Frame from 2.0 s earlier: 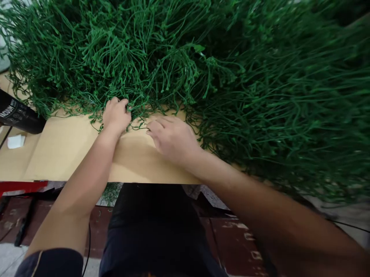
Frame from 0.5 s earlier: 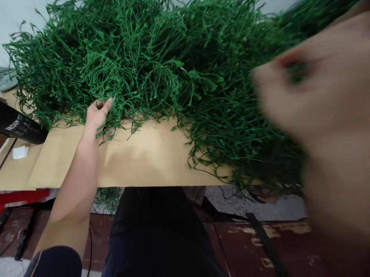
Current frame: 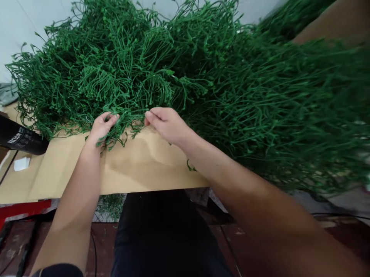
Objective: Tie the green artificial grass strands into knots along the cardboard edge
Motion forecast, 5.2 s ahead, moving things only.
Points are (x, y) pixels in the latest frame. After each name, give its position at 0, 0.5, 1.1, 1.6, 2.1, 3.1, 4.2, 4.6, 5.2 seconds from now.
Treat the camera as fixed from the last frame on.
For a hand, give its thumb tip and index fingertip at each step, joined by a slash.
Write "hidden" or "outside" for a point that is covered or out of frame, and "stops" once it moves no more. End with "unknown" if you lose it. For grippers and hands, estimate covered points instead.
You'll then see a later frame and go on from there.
tangled bunch of green artificial grass: (120, 129) (132, 126) (154, 137) (152, 139) (167, 146) (166, 125) (213, 90) (184, 117) (153, 135)
left hand: (118, 115)/(111, 121) (126, 119)/(123, 117) (119, 114)/(115, 107) (124, 126)/(131, 117) (149, 140)/(137, 111) (179, 142)/(172, 133) (67, 109)/(65, 120) (68, 123)/(37, 93) (159, 119)/(152, 127)
right hand: (144, 116)/(148, 128) (167, 121)/(186, 134) (204, 107)/(198, 122) (257, 98)/(233, 128) (207, 115)/(199, 134) (205, 109)/(203, 130) (305, 53)/(306, 91) (260, 48)/(245, 94) (195, 94)/(194, 98)

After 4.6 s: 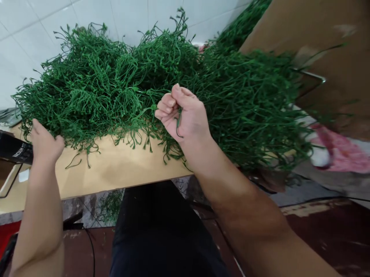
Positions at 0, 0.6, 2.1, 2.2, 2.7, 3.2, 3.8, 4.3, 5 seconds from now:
tangled bunch of green artificial grass: (142, 123) (127, 139) (122, 148) (123, 149) (128, 151) (124, 152) (124, 152) (121, 146) (122, 151)
left hand: (62, 136)/(37, 116) (127, 126)/(127, 133) (124, 132)/(124, 136) (124, 133)/(124, 137) (134, 138)/(134, 141) (131, 134)/(130, 137) (126, 133)/(129, 130) (117, 130)/(119, 128) (124, 134)/(123, 134)
right hand: (170, 77)/(178, 103) (150, 105)/(153, 107) (135, 141)/(139, 142) (136, 142)/(141, 145) (145, 141)/(149, 137) (131, 147)/(132, 141) (128, 149)/(130, 152) (132, 169)/(134, 177) (126, 146)/(129, 141)

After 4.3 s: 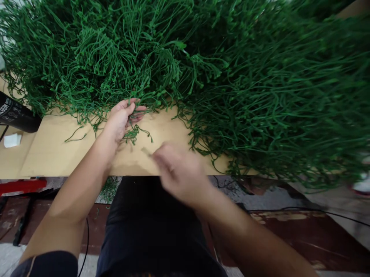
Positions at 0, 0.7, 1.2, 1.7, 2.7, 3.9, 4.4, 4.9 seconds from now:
tangled bunch of green artificial grass: (133, 125) (137, 132) (140, 132) (139, 132) (142, 134) (142, 136) (132, 132) (135, 138)
left hand: (133, 103)/(136, 101) (142, 110)/(142, 109) (146, 107)/(144, 109) (146, 105)/(144, 109) (142, 117)/(141, 108) (144, 112)/(145, 110) (134, 102)/(134, 107) (142, 105)/(143, 112)
right hand: (158, 158)/(157, 167) (144, 125)/(149, 120) (147, 121)/(153, 115) (149, 124)/(149, 120) (148, 136)/(146, 145) (157, 133)/(147, 140) (178, 160)/(172, 172) unknown

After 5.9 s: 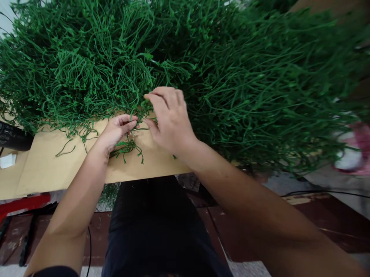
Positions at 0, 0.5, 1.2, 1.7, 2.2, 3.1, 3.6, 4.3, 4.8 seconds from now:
tangled bunch of green artificial grass: (128, 142) (128, 142) (126, 142) (122, 129) (122, 136) (126, 132) (115, 134) (123, 139) (106, 132)
left hand: (138, 123)/(137, 121) (139, 127)/(142, 125) (144, 125)/(141, 132) (127, 119)/(127, 125) (133, 114)/(132, 121) (132, 114)/(135, 119) (113, 111)/(116, 115) (117, 103)/(124, 116) (99, 96)/(105, 112)
right hand: (144, 117)/(144, 103) (150, 118)/(155, 120) (157, 111)/(155, 118) unknown

